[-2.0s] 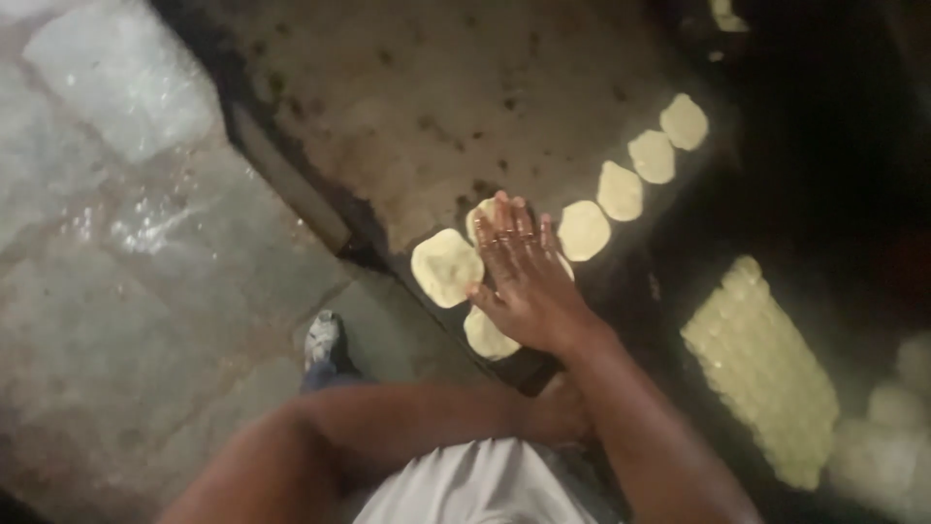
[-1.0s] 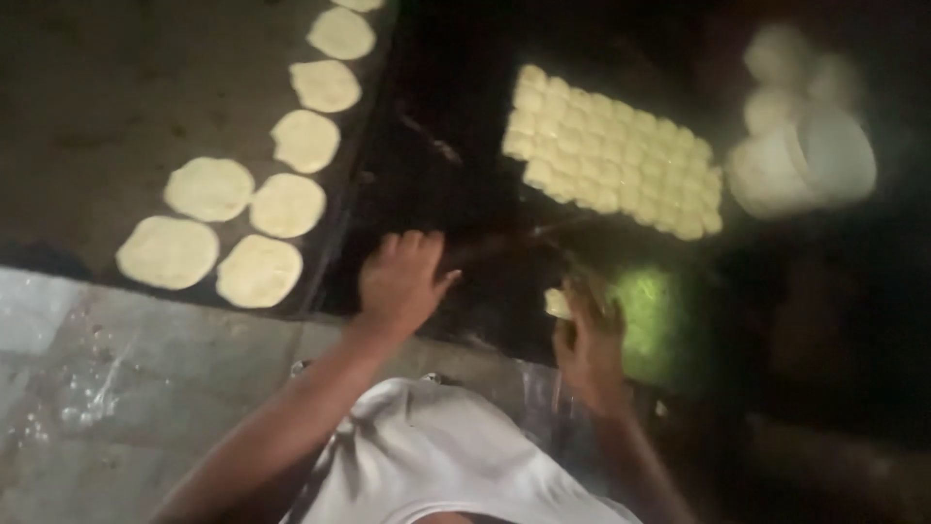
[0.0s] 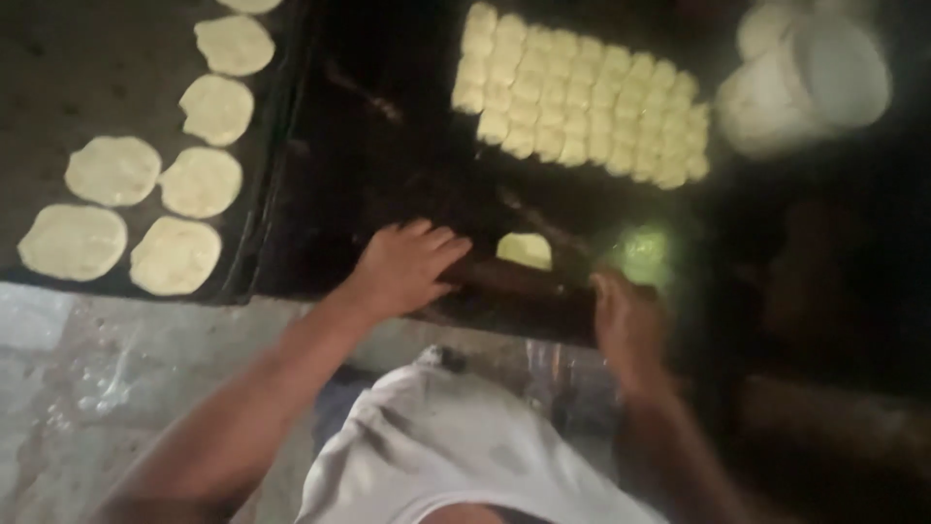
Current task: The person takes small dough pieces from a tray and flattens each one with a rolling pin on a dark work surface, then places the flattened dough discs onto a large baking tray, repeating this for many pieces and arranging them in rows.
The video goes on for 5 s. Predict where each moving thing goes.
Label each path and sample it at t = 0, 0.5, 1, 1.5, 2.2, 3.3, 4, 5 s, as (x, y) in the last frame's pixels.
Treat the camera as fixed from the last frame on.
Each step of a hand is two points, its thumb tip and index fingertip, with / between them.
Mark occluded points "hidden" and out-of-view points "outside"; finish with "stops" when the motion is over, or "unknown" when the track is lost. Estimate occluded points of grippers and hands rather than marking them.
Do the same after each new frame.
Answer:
dark wooden rolling pin: (502, 277) (439, 323) hidden hidden (420, 223) (479, 275) (432, 303) (444, 297)
pale dough piece: (524, 252) (455, 264) (30, 134) (136, 120) stops
pale dough piece: (492, 128) (492, 128) hidden hidden (514, 260) (510, 250) (276, 148) (152, 56)
pale dough piece: (519, 141) (519, 141) (519, 141) (519, 141) (519, 141) (519, 141) hidden (471, 138)
left hand: (458, 295)/(467, 237) (387, 323)/(411, 283) (425, 296)/(436, 274) (411, 295)/(420, 279) (394, 261)/(374, 219) (441, 292)/(448, 233) (402, 305)/(407, 285) (397, 305)/(412, 274)
right hand: (599, 276)/(598, 270) (506, 251)/(511, 240) (133, 158)/(105, 139) (210, 132)/(210, 129) (519, 269)/(528, 223) (585, 267)/(582, 256) (309, 132)/(306, 112) (488, 161)/(484, 136)

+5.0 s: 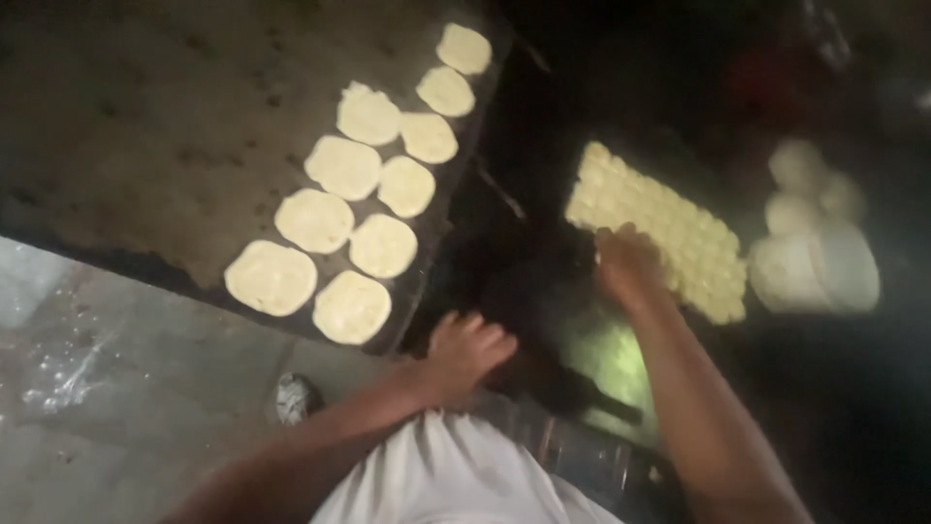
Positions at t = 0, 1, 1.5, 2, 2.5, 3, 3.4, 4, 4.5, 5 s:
dark wooden rolling pin: (535, 371) (552, 345) (584, 323) (558, 366) (530, 390) (530, 373) (518, 364) (549, 378) (549, 290) (585, 343)
pale dough piece: (605, 245) (646, 377) (646, 377) (646, 377) (582, 356) (347, 25) (346, 53) (384, 59) stops
pale dough piece: (629, 259) (629, 259) (629, 259) (629, 259) (629, 259) (632, 260) (635, 261) (641, 263) (677, 362) (760, 391)
left hand: (487, 368)/(509, 342) (525, 359)/(531, 311) (573, 301)/(559, 270) (533, 379)/(546, 327) (490, 364)/(512, 349) (502, 364)/(508, 346) (499, 356)/(506, 338) (504, 379)/(525, 340) (524, 313)/(512, 274) (555, 353)/(559, 305)
right hand: (598, 260)/(596, 238) (624, 407)/(624, 382) (673, 308)/(669, 311) (640, 376)/(639, 371) (593, 356)/(601, 343) (388, 72)/(374, 58) (341, 104)/(343, 51) (633, 273)/(631, 253) (627, 372)/(630, 337) (671, 390)/(668, 381)

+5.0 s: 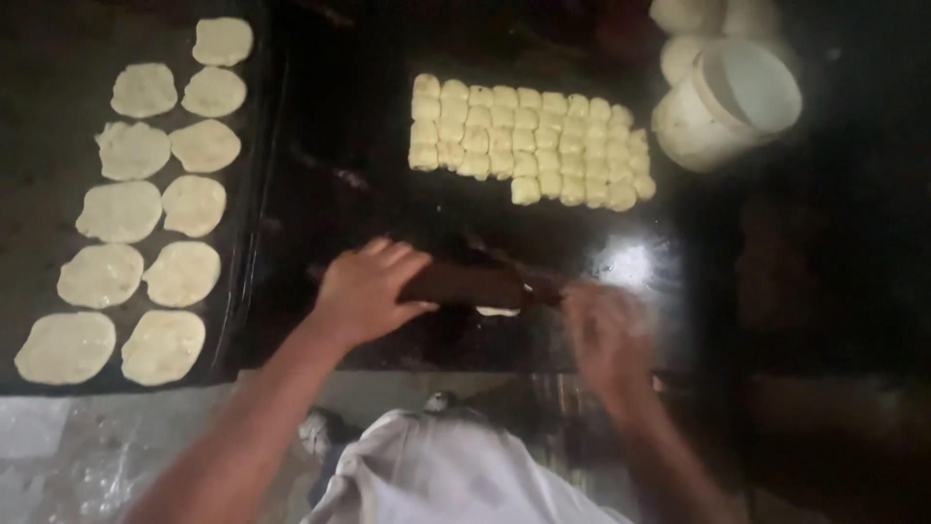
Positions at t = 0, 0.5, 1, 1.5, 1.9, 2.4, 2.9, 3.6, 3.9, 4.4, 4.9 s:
dark wooden rolling pin: (458, 284) (480, 291) (424, 337) (419, 327) (435, 324) (402, 311) (423, 240) (493, 292) (477, 321) (456, 328) hidden
pale dough piece: (498, 307) (498, 307) (434, 272) (76, 14) (172, 33) stops
pale dough piece: (525, 191) (525, 191) (525, 191) (530, 190) (534, 189) (540, 188) (522, 272) (520, 292) (514, 285) (370, 250) outside
left hand: (432, 304)/(422, 254) (442, 313)/(447, 256) (382, 352)/(390, 305) (387, 335)/(389, 312) (399, 332)/(402, 319) (385, 323)/(367, 283) (401, 270)/(368, 242) (465, 296)/(456, 258) (431, 333)/(456, 288) (407, 324)/(415, 302) (410, 328)/(413, 306)
right hand: (561, 300)/(560, 291) (581, 290)/(578, 284) (488, 253)/(493, 245) (126, 20)/(107, 9) (361, 146)/(352, 144) (541, 200)/(540, 178) (493, 323)/(511, 262) (602, 275)/(601, 266) (550, 283)/(555, 267) (385, 239)/(383, 222) (47, 380)/(5, 392)

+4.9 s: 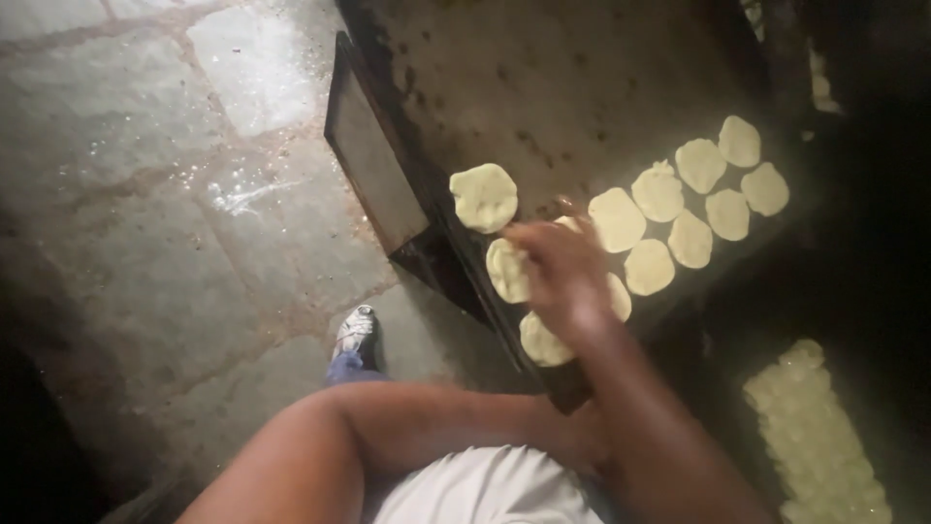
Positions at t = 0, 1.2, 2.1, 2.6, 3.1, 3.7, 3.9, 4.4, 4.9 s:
dark wooden rolling pin: hidden (720, 443) (691, 510) outside hidden hidden hidden (676, 483) (728, 444)
pale dough piece: outside outside outside outside (590, 230) (552, 172) (599, 174) stops
left hand: (626, 448)/(650, 444) (678, 436)/(705, 403) (702, 505)/(717, 460) (617, 482)/(671, 481) (614, 458)/(645, 458) (608, 456)/(631, 448) (622, 455)/(639, 453) (637, 465)/(682, 440) (681, 442)/(705, 405)
right hand: (532, 253)/(516, 233) outside outside outside (626, 255)/(629, 235) (542, 220)/(560, 169) (682, 272)/(688, 242) outside outside

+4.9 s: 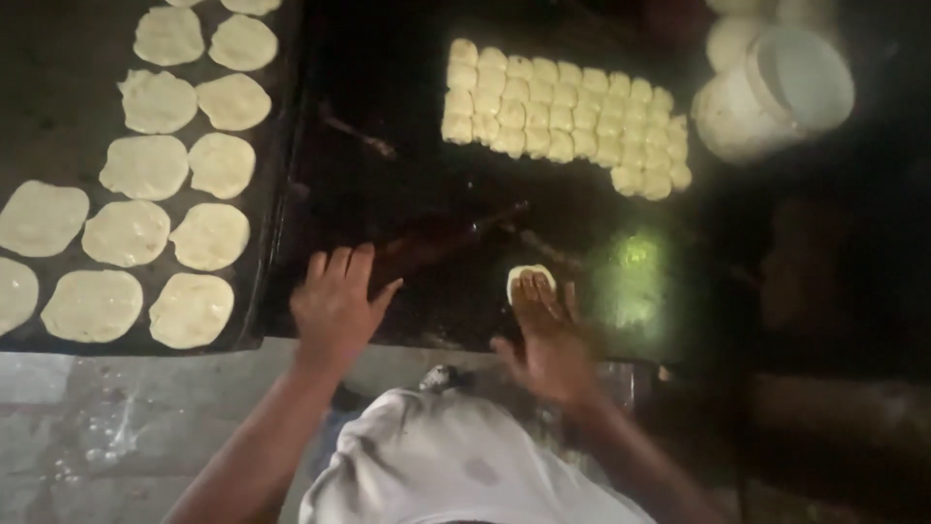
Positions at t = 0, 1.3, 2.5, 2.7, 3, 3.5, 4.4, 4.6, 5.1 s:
dark wooden rolling pin: (422, 247) (463, 361) (449, 336) (447, 333) (449, 320) (430, 258) (511, 297) (499, 326) (446, 323)
pale dough piece: (529, 285) (524, 306) (82, 159) stops
pale dough piece: (627, 180) (627, 180) hidden hidden (633, 194) (542, 285) (548, 273) (540, 285) (299, 201)
left hand: (399, 287)/(369, 250) (402, 349)/(435, 319) (438, 327)/(443, 302) (416, 329)/(421, 315) (412, 339)/(419, 290) (404, 291)/(377, 255) (480, 319)/(487, 263) (446, 335)/(473, 289) (414, 322)/(421, 302)
right hand: (508, 330)/(523, 274) (545, 301)/(540, 290) (150, 147)/(130, 118) (405, 175)/(398, 159) (644, 207)/(631, 188) (538, 316)/(543, 268) (613, 284)/(603, 274) (556, 284)/(558, 256) (312, 176)/(303, 160)

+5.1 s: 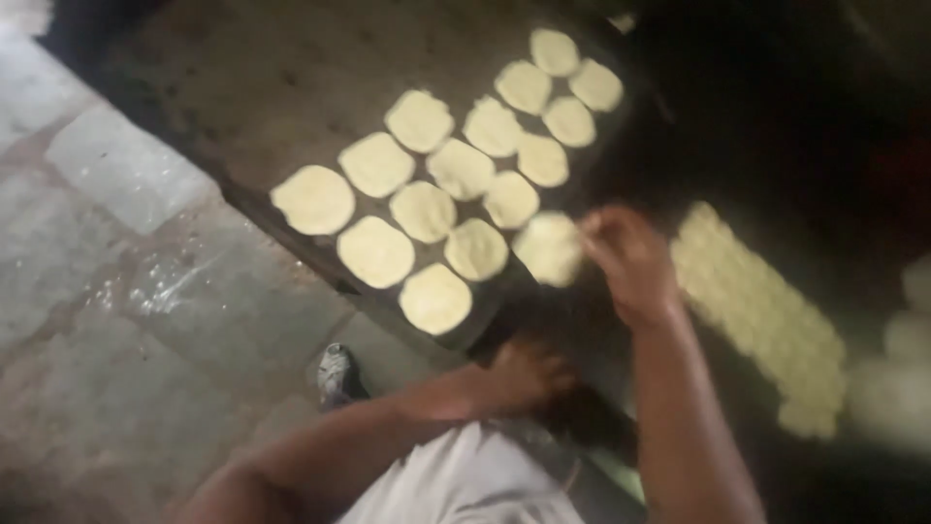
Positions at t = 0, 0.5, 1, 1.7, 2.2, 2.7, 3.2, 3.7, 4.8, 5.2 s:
dark wooden rolling pin: (582, 410) (577, 411) (603, 418) (646, 355) (696, 405) (633, 466) (587, 423) (591, 430) (630, 362) (632, 353)
pale dough piece: (550, 247) (460, 79) stops
pale dough piece: (800, 419) (793, 409) (786, 398) (694, 431) (691, 446) (682, 448) (588, 314) (493, 51) stops
pale dough piece: (824, 423) (824, 423) (824, 423) (824, 423) (824, 423) (824, 423) (824, 423) (824, 423) (795, 423) (707, 436)
left hand: (551, 390)/(569, 378) (557, 401)/(569, 388) (557, 408)/(587, 374) (607, 373)/(613, 329) (680, 402)/(668, 369) (588, 433)/(635, 412) (552, 406)/(570, 392) (567, 408)/(575, 398) (595, 372)/(601, 329) (595, 363)/(599, 321)
right hand: (588, 243)/(591, 229) (511, 125)/(500, 114) (771, 400)/(770, 388) (659, 465)/(698, 438) (770, 470)/(765, 463) (703, 456)/(717, 443) (615, 302)/(610, 292) (521, 89)/(514, 78) (801, 438)/(841, 422) (726, 459)/(763, 440)

